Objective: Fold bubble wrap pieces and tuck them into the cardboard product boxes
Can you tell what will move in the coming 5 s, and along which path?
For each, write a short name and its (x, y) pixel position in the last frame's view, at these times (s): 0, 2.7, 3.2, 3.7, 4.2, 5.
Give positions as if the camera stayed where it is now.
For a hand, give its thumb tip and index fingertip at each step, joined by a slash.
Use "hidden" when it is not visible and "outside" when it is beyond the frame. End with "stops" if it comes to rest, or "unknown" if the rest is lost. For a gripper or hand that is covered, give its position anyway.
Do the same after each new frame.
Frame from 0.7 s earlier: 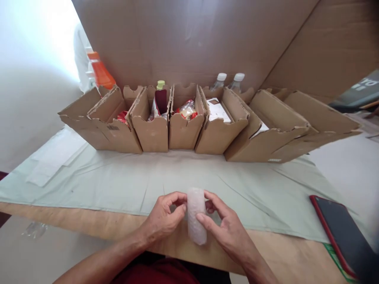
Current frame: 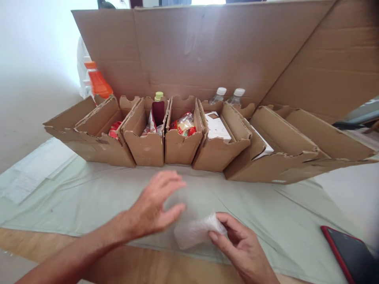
bubble wrap piece: (199, 231) outside (221, 266) (229, 232) (283, 209) (254, 228)
cardboard box with rice cracker pack: (183, 134) (183, 134) (221, 234) (205, 205) (237, 177) (225, 208)
left hand: (181, 202)/(190, 187) (141, 256)/(142, 219) (170, 207)/(175, 182) (156, 245)/(152, 211) (164, 235)/(157, 196) (176, 252)/(167, 211)

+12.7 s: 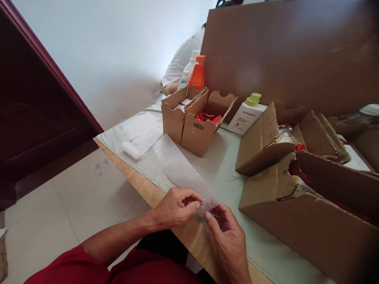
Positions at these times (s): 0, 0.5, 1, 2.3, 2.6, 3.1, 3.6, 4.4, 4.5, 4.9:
bubble wrap piece: (182, 172) (191, 181) (218, 208) (252, 248) (248, 244) (233, 252) (220, 224) (220, 197) (219, 197) (219, 200)
bubble wrap piece: (144, 140) (144, 140) (141, 133) (138, 146) stops
left hand: (199, 205)/(204, 206) (145, 168)/(150, 156) (128, 142)/(129, 138) (210, 233)/(226, 231) (196, 196)/(199, 185) (201, 173)/(203, 174) (190, 235)/(220, 228) (198, 208)/(210, 193) (199, 211)/(212, 196) (203, 217)/(211, 207)
right hand: (202, 209)/(206, 198) (214, 204)/(212, 202) (264, 245)/(265, 254) outside outside outside (241, 280)/(223, 258) (233, 241)/(221, 227) (234, 241)/(221, 228) (238, 235)/(231, 222)

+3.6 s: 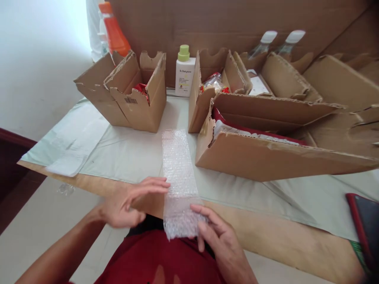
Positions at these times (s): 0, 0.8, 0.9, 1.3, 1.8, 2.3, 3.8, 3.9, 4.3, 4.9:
cardboard box with white and maroon bag: (275, 140) (275, 140) (275, 140) (275, 140) (275, 140) (275, 140) (275, 140) (275, 140) (280, 141) (301, 135)
bubble wrap piece: (179, 183) (176, 160) (175, 161) (173, 164) (174, 170) (172, 174) hidden hidden (252, 124) (285, 120)
left hand: (149, 207)/(171, 189) (161, 179)/(167, 161) (161, 181)/(167, 163) (165, 184)/(170, 173) (164, 187)/(170, 177) (164, 186)/(169, 173) (249, 152)/(264, 116) (256, 152)/(261, 124) (249, 151)/(248, 150) (239, 143)/(262, 116)
right hand: (197, 218)/(188, 207) (193, 190)/(184, 184) (194, 190)/(183, 185) (192, 185)/(186, 177) (187, 186)/(180, 181) (185, 184)/(177, 179) unknown

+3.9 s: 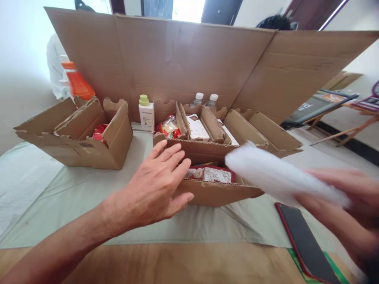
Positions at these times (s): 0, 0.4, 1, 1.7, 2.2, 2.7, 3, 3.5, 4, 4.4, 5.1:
cardboard box with white and maroon bag: (210, 176) (209, 175) (212, 175) (189, 217) (193, 220) (151, 177) (151, 177) (138, 170) (135, 138) (138, 133) (132, 128)
bubble wrap piece: (281, 177) (191, 161) (202, 164) (177, 190) (171, 184) (152, 165) (152, 166) (143, 163) (144, 132) (147, 126) (146, 124)
left hand: (190, 190)/(190, 166) (188, 188)/(189, 186) (178, 184)/(187, 162) (146, 237)/(144, 207) (131, 225)/(125, 176) (109, 179)/(107, 159) (124, 206)/(118, 177) (114, 214)/(116, 189) (127, 176)/(128, 179) (139, 166)/(142, 162) (97, 219)/(104, 212)
right hand: (283, 179)/(273, 161) (205, 159)/(203, 160) (240, 156)/(237, 155) (213, 237)/(217, 214) unknown

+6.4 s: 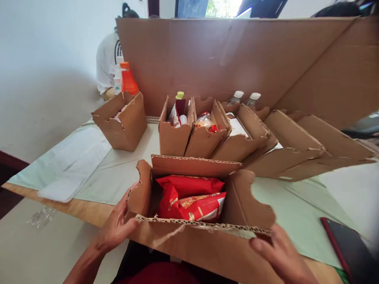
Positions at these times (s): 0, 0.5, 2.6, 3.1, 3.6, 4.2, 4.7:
cardboard box with red snack bags: (198, 209) (220, 165) (224, 160) stops
bubble wrap piece: (77, 170) (77, 170) (80, 165) (91, 170) (104, 177) (181, 217) (194, 214)
left hand: (141, 215)/(144, 201) (183, 182)/(182, 168) (52, 190)/(52, 181) (76, 188)/(76, 178) (116, 194)/(118, 193) (191, 239)/(204, 229) (193, 223)/(203, 214)
right hand: (245, 227)/(237, 199) (241, 188)/(241, 181) unknown

